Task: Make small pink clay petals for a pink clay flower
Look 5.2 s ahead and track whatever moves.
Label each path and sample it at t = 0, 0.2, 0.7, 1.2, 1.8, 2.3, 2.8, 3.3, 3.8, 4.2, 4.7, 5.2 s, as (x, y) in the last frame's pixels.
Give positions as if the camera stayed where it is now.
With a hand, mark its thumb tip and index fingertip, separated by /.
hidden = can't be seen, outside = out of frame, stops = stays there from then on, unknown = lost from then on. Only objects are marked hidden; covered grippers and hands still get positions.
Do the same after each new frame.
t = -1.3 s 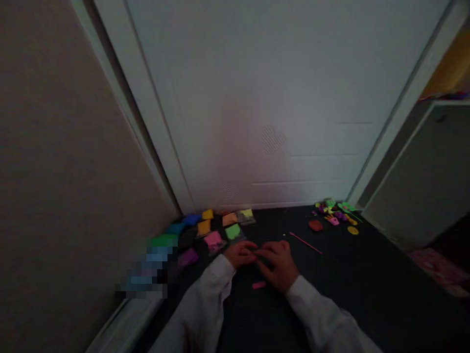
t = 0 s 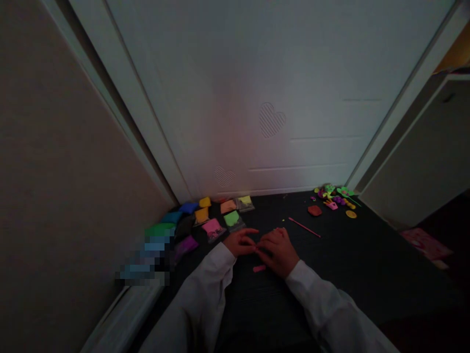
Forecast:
right hand: (259, 251)/(257, 249) (259, 253)/(256, 250) (272, 240)/(270, 237) (290, 221)/(285, 219) (294, 219)/(290, 224) (290, 221)/(287, 224) (288, 223)/(286, 226) (286, 226)/(286, 226) (291, 220)/(288, 229) (286, 225)/(283, 221) (285, 227)/(285, 221) (293, 219)/(289, 223)

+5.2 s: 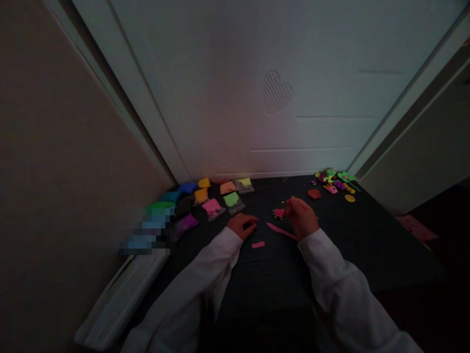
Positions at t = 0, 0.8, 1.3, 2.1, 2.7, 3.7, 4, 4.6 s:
right hand: (293, 199)/(288, 203) (286, 205)/(287, 202) stops

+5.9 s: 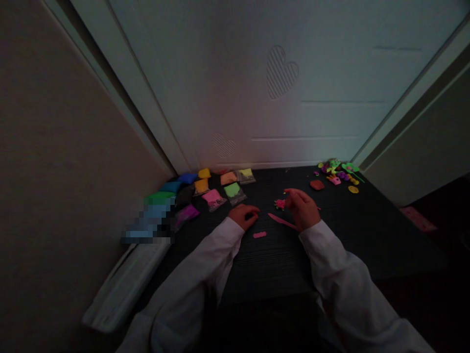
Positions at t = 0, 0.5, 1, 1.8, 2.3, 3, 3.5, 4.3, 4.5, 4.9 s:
left hand: (256, 218)/(260, 211) (257, 218)/(259, 211) (257, 218)/(260, 212) (256, 217)/(260, 212) (257, 217)/(260, 212) (258, 219)/(258, 215) (259, 219)/(258, 214) (255, 211)/(257, 208) (255, 210)/(255, 209) (255, 206)/(256, 209)
right hand: (292, 193)/(287, 191) (285, 198)/(286, 194) (286, 197)/(285, 193) (285, 198)/(286, 197) (289, 194)/(284, 189) (284, 197)/(281, 193) (292, 192)/(287, 193) (284, 196)/(280, 193) (281, 199)/(276, 201) (273, 209)/(267, 204)

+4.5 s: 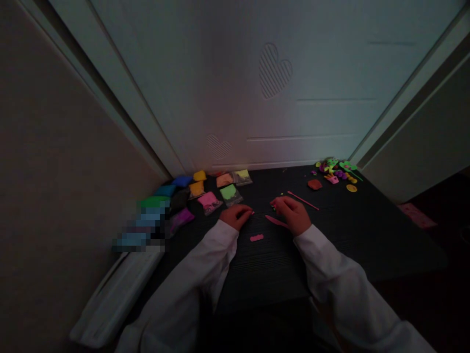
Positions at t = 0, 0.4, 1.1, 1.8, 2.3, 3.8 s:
right hand: (276, 202)/(271, 203) (269, 212)/(262, 206) (260, 220)/(253, 209) (266, 213)/(260, 207) stops

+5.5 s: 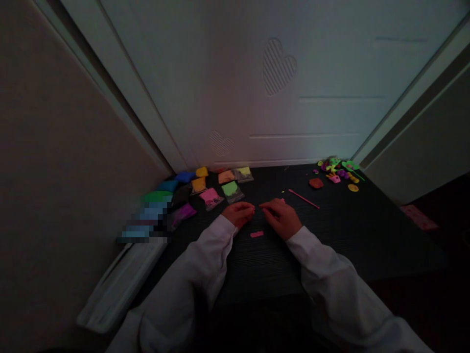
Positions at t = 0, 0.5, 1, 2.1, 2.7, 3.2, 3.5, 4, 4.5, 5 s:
left hand: (253, 211)/(252, 207) (249, 204)/(250, 204) (249, 207)/(250, 201) (251, 211)/(249, 204) (247, 203)/(246, 206) (249, 204)/(249, 203) (249, 204)/(249, 203) (248, 200)/(248, 207) (256, 209)/(258, 212) (250, 204)/(256, 209)

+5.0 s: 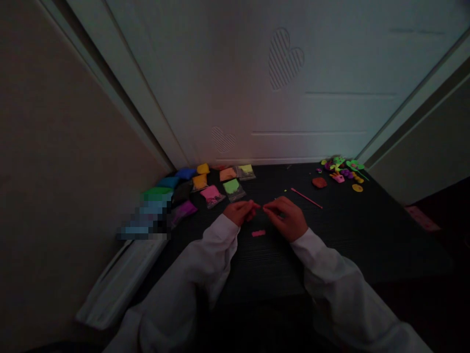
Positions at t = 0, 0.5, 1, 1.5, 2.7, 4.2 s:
left hand: (253, 202)/(258, 207) (255, 207)/(255, 207) (254, 207)/(254, 206) (252, 207)/(253, 207) (254, 207)/(255, 207) (255, 249)/(260, 240)
right hand: (269, 212)/(264, 208) (280, 232)/(275, 228) (279, 230)/(275, 227) (283, 233)/(275, 226) (283, 238)/(277, 229) (274, 245)/(267, 234)

